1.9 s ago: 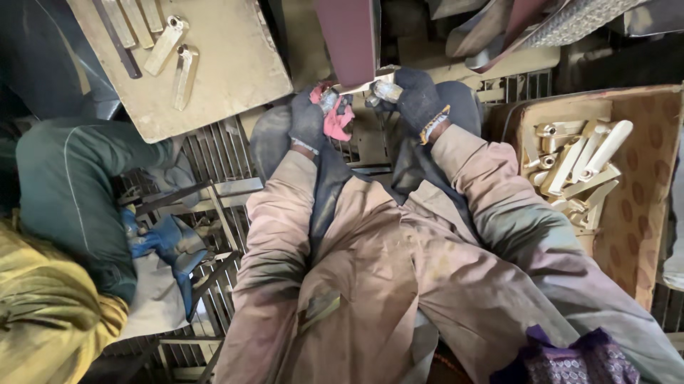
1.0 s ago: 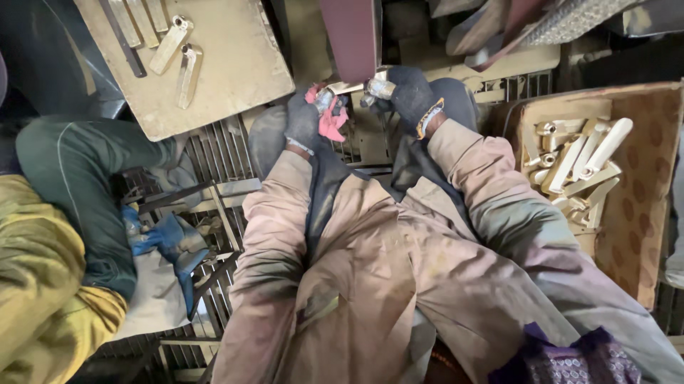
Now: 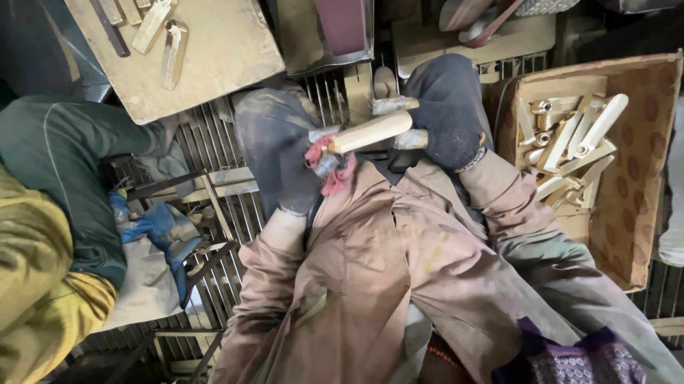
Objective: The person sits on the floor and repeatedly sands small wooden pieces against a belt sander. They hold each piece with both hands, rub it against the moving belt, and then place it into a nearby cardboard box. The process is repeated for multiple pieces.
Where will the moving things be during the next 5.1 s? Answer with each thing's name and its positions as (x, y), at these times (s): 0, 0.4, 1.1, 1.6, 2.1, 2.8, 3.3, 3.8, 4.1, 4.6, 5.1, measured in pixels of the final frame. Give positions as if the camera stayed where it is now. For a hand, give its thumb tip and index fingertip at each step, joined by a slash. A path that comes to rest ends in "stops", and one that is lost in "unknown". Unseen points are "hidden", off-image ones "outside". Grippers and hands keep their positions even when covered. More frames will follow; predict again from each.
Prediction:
brass lever handle: (370, 131) (344, 64) (339, 53) (334, 58) (330, 62) (376, 131) (381, 142) (373, 128) (365, 75) (358, 57) (362, 87)
left hand: (335, 158)/(334, 135) (309, 84)/(310, 70) (303, 76)/(304, 58) (301, 78)/(303, 63) (294, 71)/(302, 63) (335, 165)/(347, 147) (355, 184)/(349, 156) (340, 160)/(340, 131) (330, 96)/(334, 79) (328, 71)/(327, 61) (327, 88)/(333, 77)
right hand: (394, 135)/(387, 110) (367, 69)/(361, 70) (354, 60)/(352, 65) (351, 60)/(350, 62) (352, 60)/(354, 66) (398, 118)/(380, 99) (406, 140)/(386, 109) (395, 139)/(385, 107) (390, 84)/(399, 72) (385, 49)/(382, 55) (396, 76)/(401, 94)

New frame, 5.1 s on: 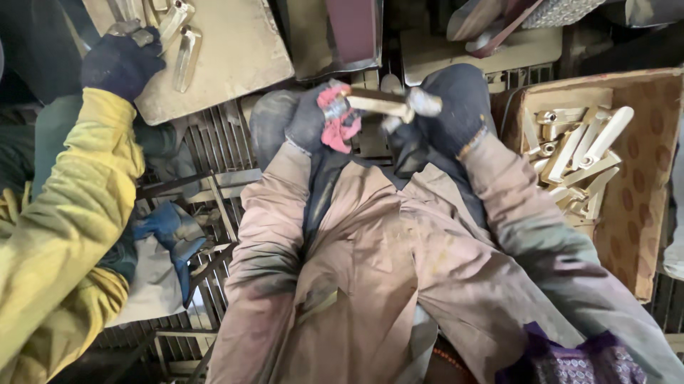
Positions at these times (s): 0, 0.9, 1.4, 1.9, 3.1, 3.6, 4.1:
brass lever handle: (376, 103) (602, 204) stops
brass lever handle: (187, 60) (187, 60) (187, 60) (192, 55) (247, 139) (335, 152) (391, 168)
left hand: (339, 101)/(346, 90) (355, 117)/(360, 113) (304, 109)/(301, 88) (177, 83)/(165, 73) (240, 174)/(240, 158) (285, 189)/(297, 163) (341, 170)/(354, 156)
right hand: (412, 97)/(416, 113) (588, 184)/(590, 169) (428, 154)/(423, 127) (416, 131)/(410, 121) (421, 132)/(413, 124) (379, 186)/(367, 153) (381, 191)/(380, 170)

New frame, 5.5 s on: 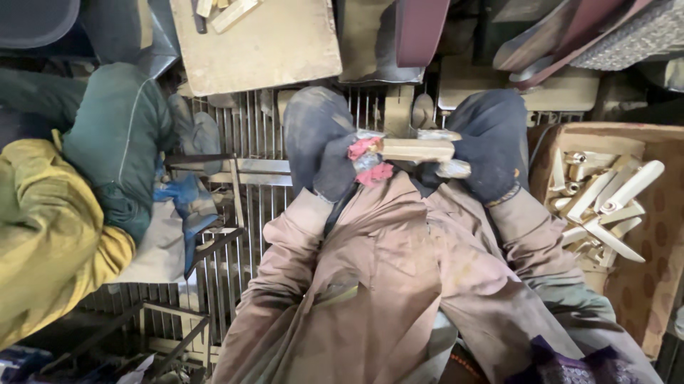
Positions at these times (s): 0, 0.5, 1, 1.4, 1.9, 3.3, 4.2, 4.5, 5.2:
brass lever handle: (414, 150) (394, 103) (383, 77) (380, 77) (381, 74) (410, 66) (393, 97) (380, 78) (383, 87)
left hand: (370, 146)/(380, 140) (354, 114)/(357, 100) (347, 87)/(351, 76) (354, 90)/(350, 75) (356, 89)/(352, 71) (379, 72)/(381, 64) (352, 108)/(356, 93) (346, 81)/(350, 72) (349, 94)/(354, 83)
right hand: (440, 136)/(442, 133) (419, 120)/(411, 115) (401, 73)/(396, 77) (398, 70)/(399, 79) (402, 73)/(400, 73) (425, 73)/(425, 77) (414, 115)/(412, 104) (404, 81)/(397, 80) (405, 99)/(408, 93)

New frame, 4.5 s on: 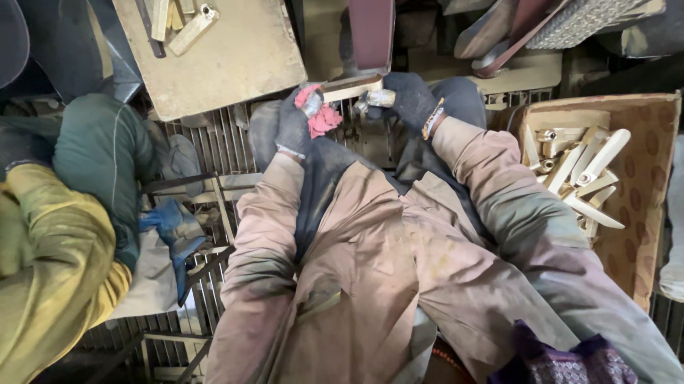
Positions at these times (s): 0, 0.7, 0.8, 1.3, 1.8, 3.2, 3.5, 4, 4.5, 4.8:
brass lever handle: (351, 89) (355, 97) (366, 90) (352, 85) (348, 85) (353, 80) (362, 79) (359, 80) (362, 79) (370, 79)
left hand: (317, 94)/(320, 85) (322, 107)/(325, 96) (325, 97)/(328, 86) (317, 91)/(320, 79) (319, 96)/(321, 83) (328, 87)/(329, 76) (330, 84)/(331, 75) (333, 84)/(332, 74) (333, 81)/(336, 77) (336, 88)/(336, 75)
right hand: (374, 91)/(368, 90) (378, 107)/(380, 100) (383, 95)/(378, 97) (370, 87)/(366, 90) (366, 83)/(366, 89) (376, 80)/(374, 82) (378, 82)/(375, 82) (381, 78)/(379, 83) (384, 76)/(383, 80) (389, 80)/(386, 79)

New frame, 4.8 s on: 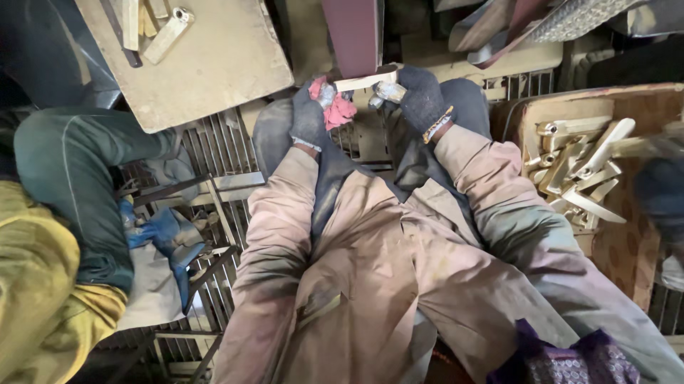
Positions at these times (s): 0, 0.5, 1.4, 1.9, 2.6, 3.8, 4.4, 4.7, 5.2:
brass lever handle: (364, 81) (362, 82) (378, 141) (385, 130) (386, 71) (383, 67) (376, 67) (373, 66) (368, 73)
left hand: (329, 89)/(328, 75) (321, 80)/(338, 89) (325, 151)/(329, 134) (332, 147)/(338, 123) (349, 78)/(352, 62) (349, 69)/(352, 60) (351, 74)/(348, 62) (344, 82)/(335, 78) (342, 80)/(343, 73)
right hand: (384, 85)/(381, 84) (389, 81)/(381, 77) (423, 163)/(422, 138) (427, 126)/(436, 105) (414, 72)/(414, 77) (407, 60)/(401, 64) (399, 59)/(394, 62) (397, 67)/(392, 58) (395, 65)/(390, 71)

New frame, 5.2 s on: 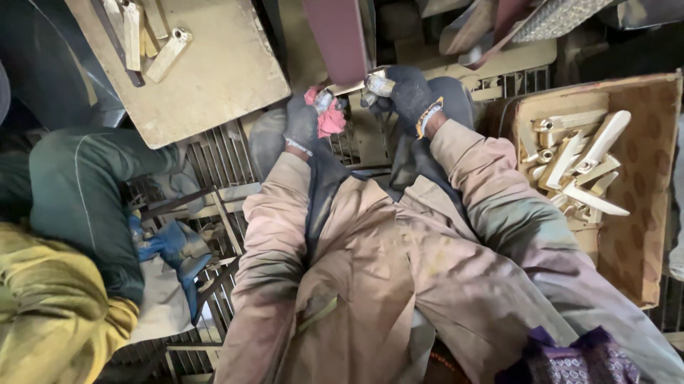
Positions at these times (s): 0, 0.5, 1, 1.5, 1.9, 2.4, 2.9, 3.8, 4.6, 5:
brass lever handle: (351, 87) (390, 163) (389, 163) (371, 83) (369, 81) (371, 81) (382, 128) (376, 155) (346, 87) (347, 89)
left hand: (328, 96)/(328, 89) (360, 199)/(352, 174) (354, 188)/(349, 165) (340, 96)/(342, 84) (342, 97)/(341, 82) (343, 94)/(342, 78) (354, 161)/(354, 142) (343, 180)/(338, 160) (316, 96)/(316, 88) (312, 98)/(314, 90)
right hand: (373, 80)/(370, 86) (410, 173)/(395, 144) (413, 178)/(410, 152) (392, 88)/(389, 87) (387, 79)/(383, 80) (389, 81)/(385, 85) (401, 134)/(414, 115) (403, 166)/(395, 139) (367, 85)/(363, 89) (364, 92)/(362, 92)

